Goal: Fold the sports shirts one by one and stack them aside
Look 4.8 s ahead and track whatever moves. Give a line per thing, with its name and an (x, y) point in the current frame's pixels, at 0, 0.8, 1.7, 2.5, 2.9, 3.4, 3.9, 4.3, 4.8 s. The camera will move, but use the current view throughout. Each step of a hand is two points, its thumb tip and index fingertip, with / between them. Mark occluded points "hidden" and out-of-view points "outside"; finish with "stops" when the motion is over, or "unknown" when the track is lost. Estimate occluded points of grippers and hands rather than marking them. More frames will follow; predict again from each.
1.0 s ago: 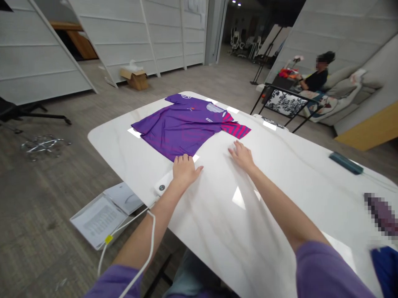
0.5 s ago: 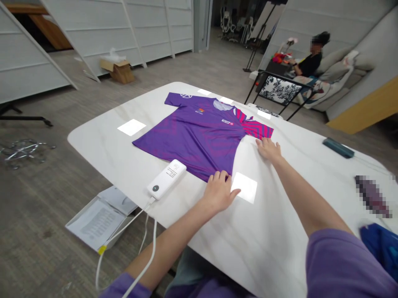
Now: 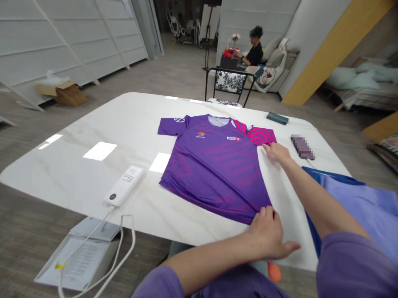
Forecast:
dark purple shirt with pink striped sleeve: (216, 166) (222, 179) (214, 171) (216, 168) (208, 172) (200, 174) (232, 172) (236, 171) (236, 172)
left hand: (307, 249)/(282, 219) (188, 225)/(179, 203) (190, 133)/(183, 129) (179, 204)/(169, 186) (157, 211)/(151, 211) (159, 210)/(159, 212) (216, 223)/(220, 224) (227, 207)/(230, 189) (223, 209)/(223, 188)
right hand: (263, 144)/(270, 145) (255, 240)/(261, 211) (260, 141)/(266, 139) (239, 193)/(241, 171) (173, 145)/(180, 143) (165, 125)/(169, 125) (226, 106)/(227, 112) (242, 132)/(244, 128) (250, 148)/(250, 147)

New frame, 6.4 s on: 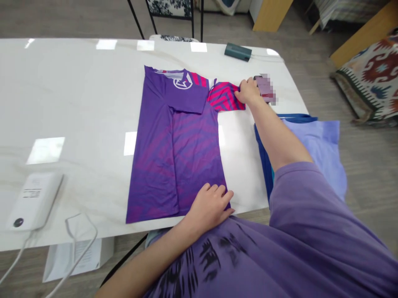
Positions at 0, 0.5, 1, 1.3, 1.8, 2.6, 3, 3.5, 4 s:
dark purple shirt with pink striped sleeve: (180, 141) (177, 142) (160, 147) (163, 144) (165, 146) (165, 146) (157, 152) (164, 180) (159, 178)
left hand: (233, 211)/(229, 198) (208, 207)/(216, 201) (146, 217)/(153, 202) (168, 201)/(169, 181) (172, 201)/(171, 178) (183, 209)/(176, 182) (156, 227)/(150, 202) (137, 261)/(153, 255) (99, 149)/(109, 143)
right hand: (233, 87)/(242, 86) (230, 67)/(234, 61) (132, 56)/(142, 49) (167, 89)/(176, 79) (179, 89)/(184, 77) (143, 97)/(153, 85) (169, 169)/(171, 146) (211, 239)/(199, 239) (190, 141)/(190, 137)

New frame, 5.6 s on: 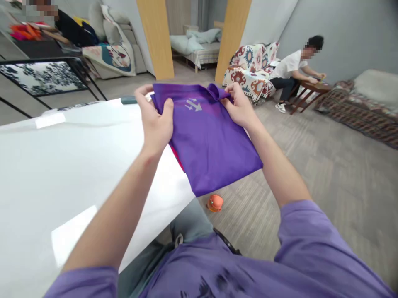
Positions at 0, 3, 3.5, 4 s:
dark purple shirt with pink striped sleeve: (208, 137) (205, 152) (205, 152) (209, 148)
right hand: (217, 97)/(218, 92) (171, 113)/(169, 107) (174, 104)/(176, 104) (207, 128)/(210, 125)

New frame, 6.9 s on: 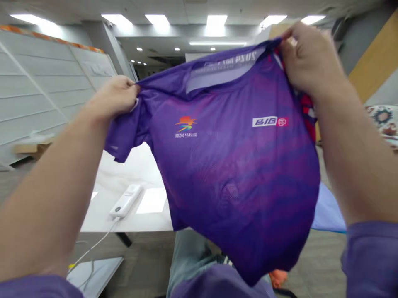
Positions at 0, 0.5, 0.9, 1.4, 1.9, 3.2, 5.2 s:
dark purple shirt with pink striped sleeve: (230, 161) (206, 190) (206, 183) stops
lavender Li-Ning shirt with colorful print: (328, 211) (328, 211) (328, 211) (328, 211) (328, 211) (293, 208) hidden
right hand: (281, 43)/(277, 42) (223, 140)/(225, 139) (221, 164)/(224, 156) (226, 206)/(224, 185) (286, 184)/(290, 174) (313, 186)/(310, 183) unknown

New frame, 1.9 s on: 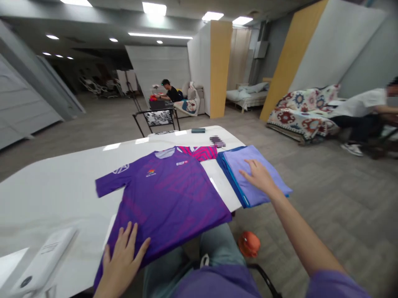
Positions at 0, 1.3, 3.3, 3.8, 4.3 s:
lavender Li-Ning shirt with colorful print: (256, 174) (254, 185) hidden hidden (158, 216)
right hand: (239, 174)/(242, 163) (260, 168)/(258, 166) unknown

